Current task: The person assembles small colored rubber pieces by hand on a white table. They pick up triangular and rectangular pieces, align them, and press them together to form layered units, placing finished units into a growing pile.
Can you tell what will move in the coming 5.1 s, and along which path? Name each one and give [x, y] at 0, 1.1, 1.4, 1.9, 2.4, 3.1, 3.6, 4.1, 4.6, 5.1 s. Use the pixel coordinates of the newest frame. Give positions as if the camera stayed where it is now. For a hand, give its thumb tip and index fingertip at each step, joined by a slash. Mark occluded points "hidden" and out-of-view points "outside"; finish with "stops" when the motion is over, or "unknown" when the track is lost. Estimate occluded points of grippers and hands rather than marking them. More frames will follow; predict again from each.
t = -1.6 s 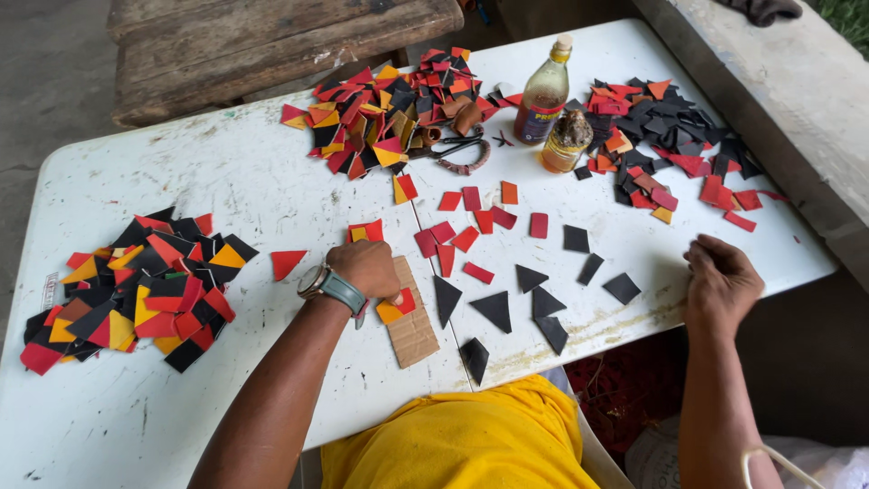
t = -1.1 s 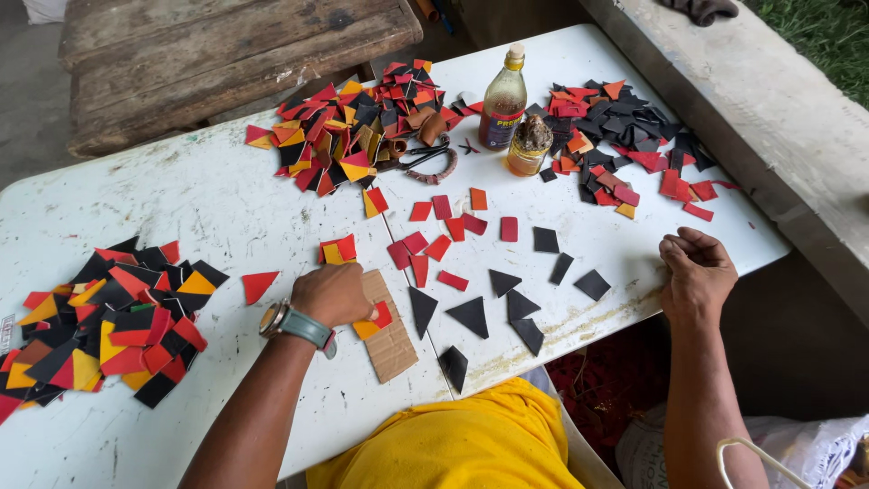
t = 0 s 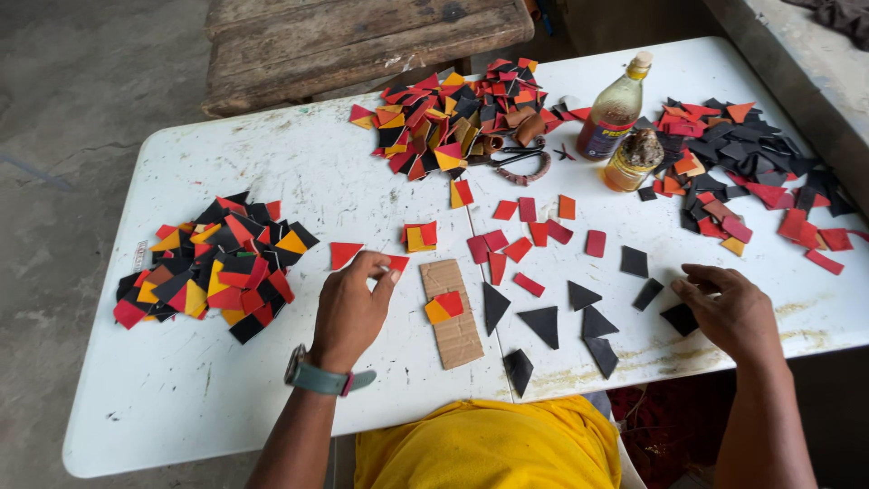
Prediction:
red and yellow rubber piece: [444, 307] [444, 307] [449, 303] [469, 318] [468, 322] [478, 319] [461, 308] [471, 299] [471, 302] [464, 302]
black rubber strip: [648, 293] [649, 289] [570, 298] [499, 321] [497, 324] [502, 323] [494, 317] [504, 303] [502, 304] [496, 305]
left hand: [399, 274]/[387, 264] [446, 344]/[433, 316] [466, 310]/[450, 295] [484, 318]/[486, 307] [484, 318]/[483, 308] [480, 304]/[468, 284] [489, 300]/[473, 293] [488, 314]/[478, 282] [488, 310]/[473, 280] [486, 308]/[470, 286]
right hand: [676, 284]/[691, 273] [656, 287]/[668, 282] [572, 294]/[568, 278] [506, 311]/[502, 298] [504, 316]/[500, 303] [510, 306]/[501, 299] [500, 310]/[497, 306] [512, 319]/[505, 305] [510, 315]/[505, 305] [500, 311]/[499, 309]

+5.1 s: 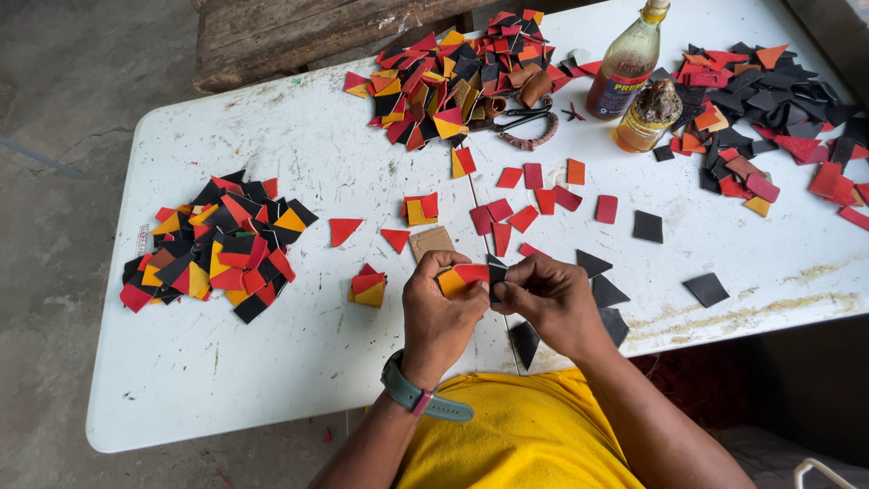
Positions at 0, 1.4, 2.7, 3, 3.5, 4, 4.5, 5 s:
red and yellow rubber piece: [463, 278] [446, 296] [447, 295] [449, 299] [272, 261] hidden hidden hidden
black rubber strip: [497, 280] [462, 303] [462, 298] [464, 300] [291, 250] hidden hidden hidden
red and yellow rubber piece: [368, 288] [368, 288] [368, 288] [368, 288] [368, 288] [364, 294] [366, 292] [329, 284]
left hand: [486, 284]/[468, 261] [440, 290]/[442, 282] [445, 290]/[441, 287] [445, 293]/[442, 286] [269, 254]/[266, 245] [362, 303]/[359, 281] [359, 297]/[358, 295] [330, 289]/[319, 275]
right hand: [501, 286]/[501, 284] [466, 298]/[460, 294] [467, 342]/[453, 312] [471, 351]/[459, 325] [466, 349]/[459, 334] [442, 321]/[432, 288] [384, 305]/[372, 281] [390, 313]/[385, 292]

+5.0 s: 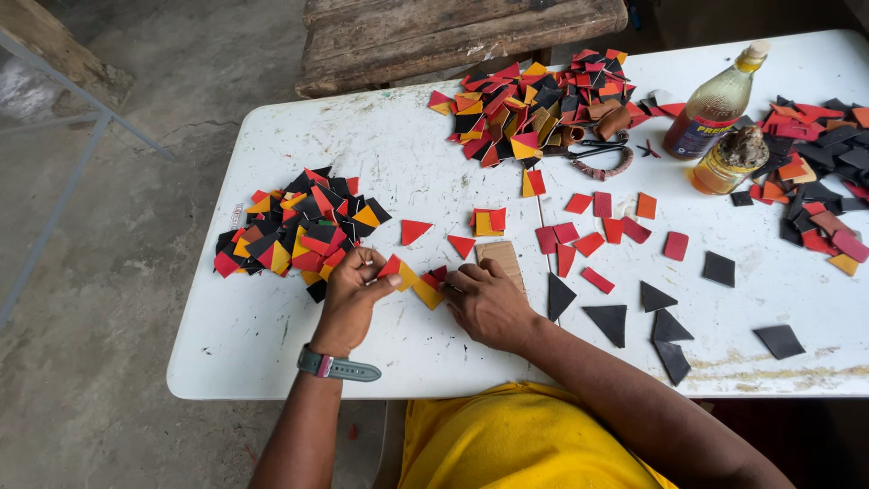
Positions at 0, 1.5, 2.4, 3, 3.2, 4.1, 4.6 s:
red and yellow rubber piece: [398, 273] [494, 284] stops
black kite-shaped rubber piece: [578, 364] [578, 364] [578, 364] [578, 364] [578, 364] [579, 345] [520, 285]
left hand: [398, 278]/[389, 264] [486, 270]/[480, 265] [486, 280]/[476, 262] stops
right hand: [449, 309]/[445, 289] [528, 395]/[516, 376] [636, 364]/[638, 357] [782, 308]/[792, 284] [774, 309]/[774, 288] [588, 342]/[583, 332] [527, 274]/[523, 269]

